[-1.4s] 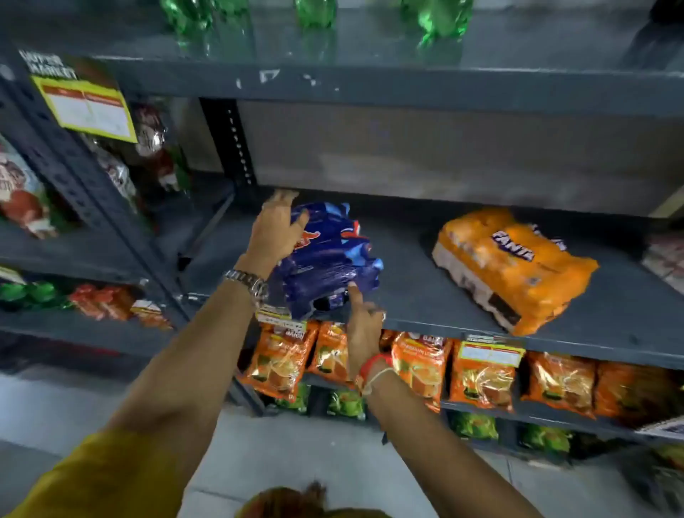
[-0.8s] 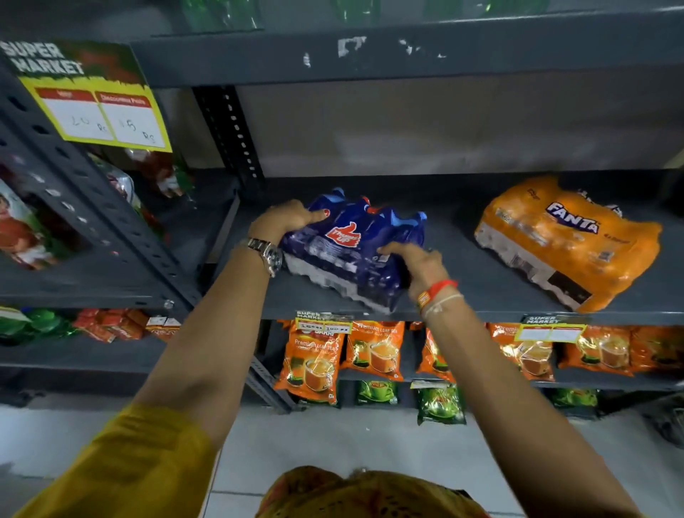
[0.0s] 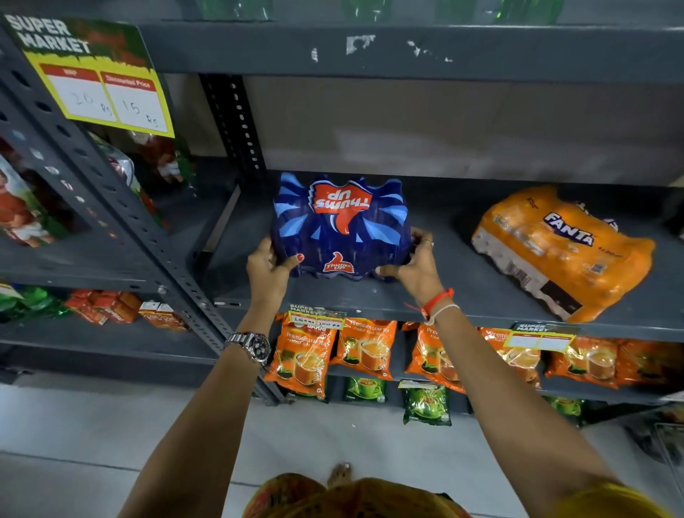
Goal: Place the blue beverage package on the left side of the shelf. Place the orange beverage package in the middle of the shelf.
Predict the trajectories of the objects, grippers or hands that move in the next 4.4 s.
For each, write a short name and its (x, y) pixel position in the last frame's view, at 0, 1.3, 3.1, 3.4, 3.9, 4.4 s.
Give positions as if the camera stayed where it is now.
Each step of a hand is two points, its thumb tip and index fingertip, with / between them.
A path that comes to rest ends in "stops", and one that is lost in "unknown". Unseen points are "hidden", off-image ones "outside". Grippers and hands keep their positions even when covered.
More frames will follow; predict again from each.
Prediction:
blue Thums Up bottle pack: (341, 225) (345, 221) (350, 238) stops
left hand: (300, 258)/(286, 239) (286, 230)/(279, 231) (552, 206)/(514, 204) (532, 223)/(494, 216) (528, 280)/(499, 259) (596, 286)/(547, 261)
right hand: (373, 270)/(400, 235) (385, 221)/(391, 212) (606, 285)/(604, 294) (635, 251)/(641, 259) (611, 290)/(618, 260) (643, 230)/(626, 226)

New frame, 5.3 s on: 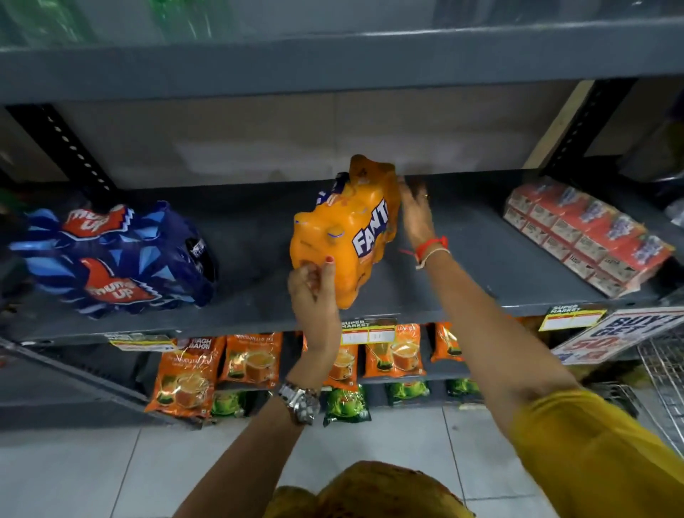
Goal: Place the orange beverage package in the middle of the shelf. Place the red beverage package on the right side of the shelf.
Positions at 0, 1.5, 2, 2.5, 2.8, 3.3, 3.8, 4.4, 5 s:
red Maaza juice carton pack: (587, 235) (589, 230) (537, 228) (534, 236) (540, 245) (572, 240) (561, 241) (562, 246) (581, 260)
left hand: (330, 263)/(324, 274) (532, 193)/(519, 180) (520, 212)/(499, 220) (523, 255)/(501, 230) (507, 278)/(481, 257) (556, 218)/(576, 222) (533, 249)/(513, 245) (527, 241)/(510, 244) (532, 251)/(524, 255)
right hand: (395, 178)/(411, 181) (631, 286)/(624, 302) (618, 244)/(619, 236) (615, 265)/(636, 227) (642, 235)/(640, 210) (644, 279)/(630, 281) (642, 219)/(642, 215) (645, 228)/(634, 233) (665, 244)/(652, 247)

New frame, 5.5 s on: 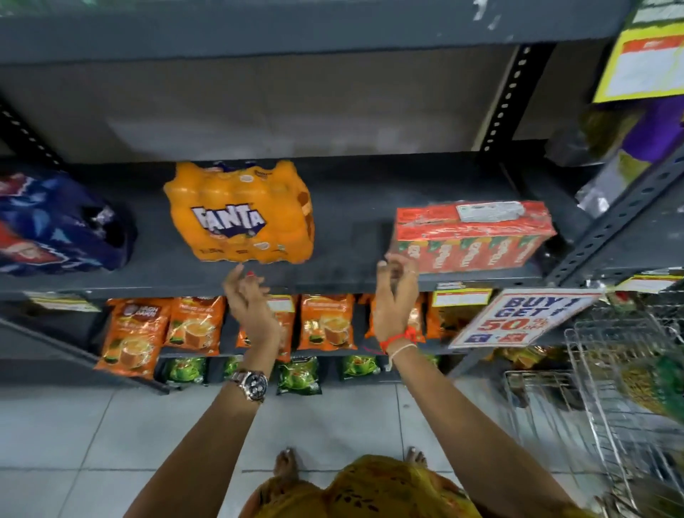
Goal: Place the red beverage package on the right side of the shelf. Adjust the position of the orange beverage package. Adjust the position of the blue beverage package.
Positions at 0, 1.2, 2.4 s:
blue Thums Up bottle pack: (53, 222) (53, 222) (129, 220)
orange Fanta bottle pack: (242, 213) (233, 226) (175, 229)
left hand: (248, 279)/(246, 267) (180, 235)/(188, 235) outside
right hand: (384, 262)/(383, 257) (287, 223)/(303, 213) (55, 226)/(87, 219)

